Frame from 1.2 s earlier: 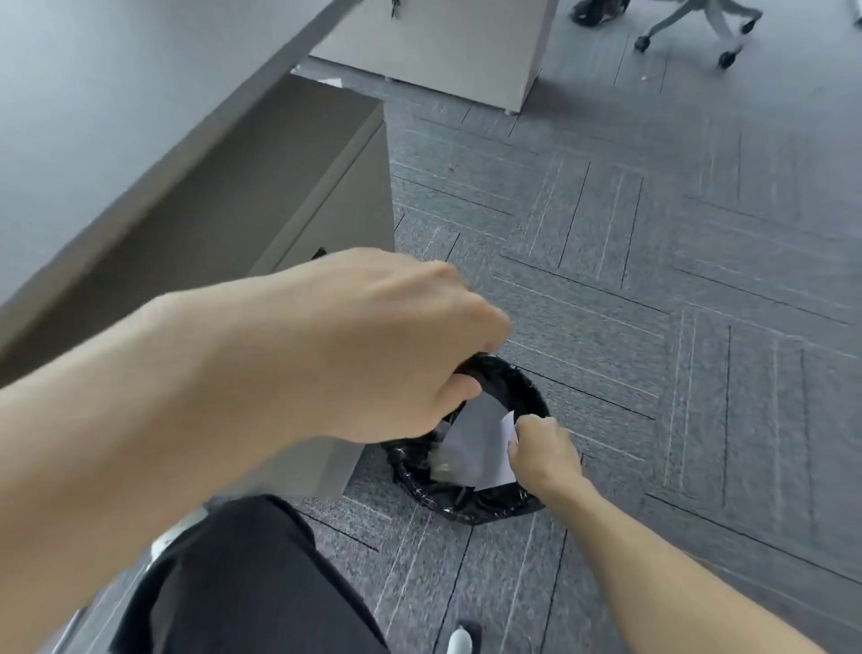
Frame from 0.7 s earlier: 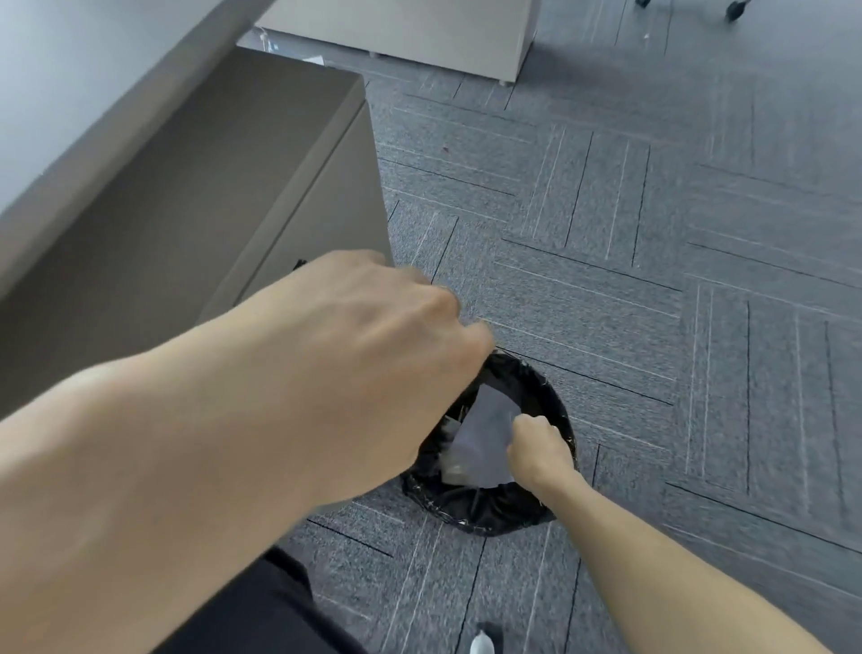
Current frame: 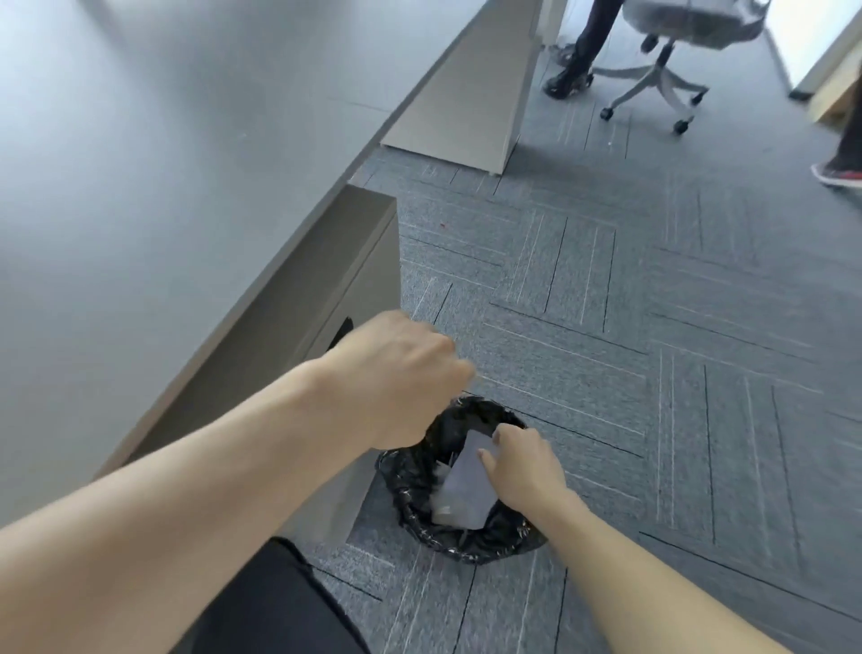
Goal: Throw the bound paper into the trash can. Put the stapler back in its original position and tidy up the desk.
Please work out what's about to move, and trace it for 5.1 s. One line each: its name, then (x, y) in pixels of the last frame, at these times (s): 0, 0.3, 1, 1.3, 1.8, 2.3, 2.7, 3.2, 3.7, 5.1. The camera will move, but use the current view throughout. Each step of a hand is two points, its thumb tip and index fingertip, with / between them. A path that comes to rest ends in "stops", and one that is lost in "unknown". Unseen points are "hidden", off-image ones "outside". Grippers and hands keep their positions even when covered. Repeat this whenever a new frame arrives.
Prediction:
left hand: (430, 386)/(439, 381) (454, 368)/(457, 338) unknown
right hand: (483, 446)/(500, 452) (490, 362)/(501, 406) unknown

